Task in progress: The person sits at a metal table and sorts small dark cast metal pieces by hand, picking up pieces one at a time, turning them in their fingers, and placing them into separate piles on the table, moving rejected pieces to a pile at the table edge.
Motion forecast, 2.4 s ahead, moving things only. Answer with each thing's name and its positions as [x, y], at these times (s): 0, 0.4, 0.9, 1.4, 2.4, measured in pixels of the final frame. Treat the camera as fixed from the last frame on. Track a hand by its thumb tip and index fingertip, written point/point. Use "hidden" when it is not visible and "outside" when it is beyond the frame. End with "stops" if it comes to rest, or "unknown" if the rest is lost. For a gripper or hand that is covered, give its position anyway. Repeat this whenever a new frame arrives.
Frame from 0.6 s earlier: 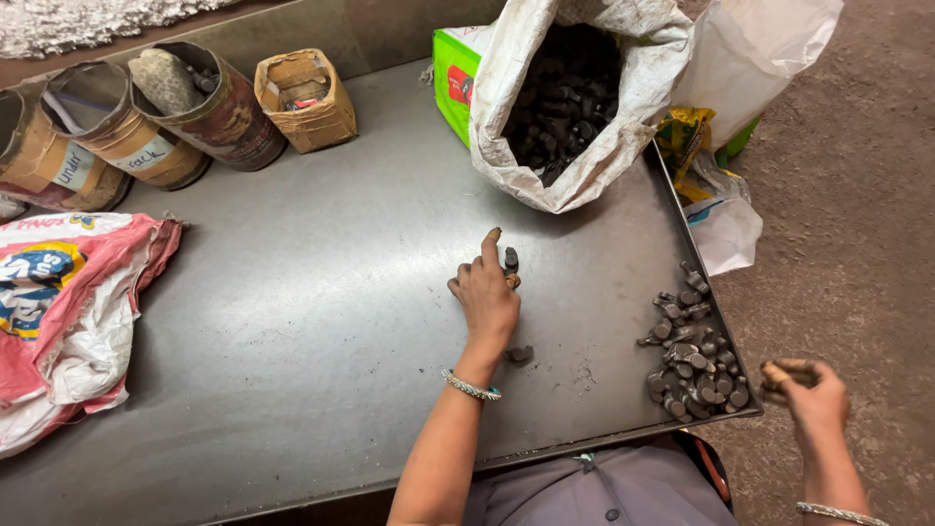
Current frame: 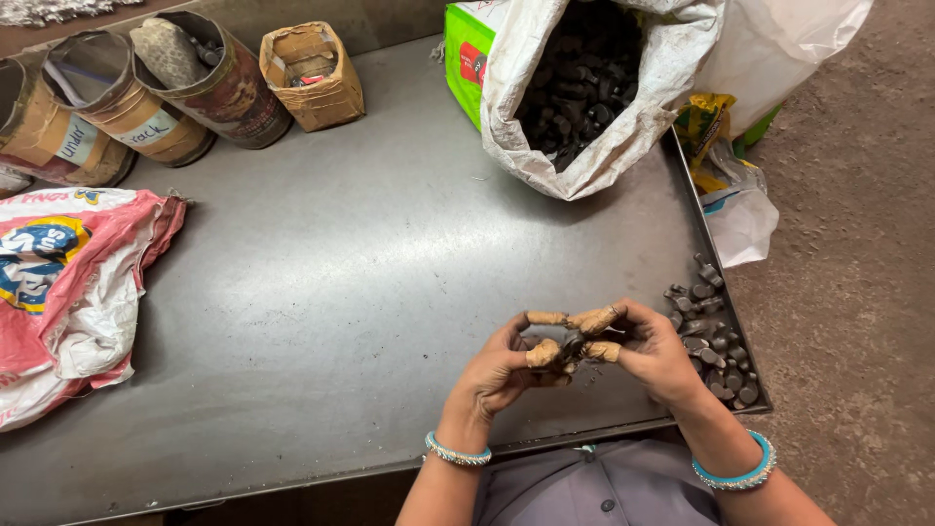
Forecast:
small dark cast metal piece: [564, 352] [564, 351] [510, 345] [457, 344] [468, 344]
small dark cast metal piece: [579, 345] [590, 351] [540, 338] [540, 334] [592, 323]
left hand: [550, 350]/[557, 320] [547, 338]/[551, 333] [466, 314]/[507, 322] [427, 318]/[454, 329] [444, 313]/[470, 329]
right hand: [597, 348]/[591, 326] [603, 341]/[589, 333] [551, 343]/[544, 320] [542, 342]/[543, 317] [605, 327]/[584, 303]

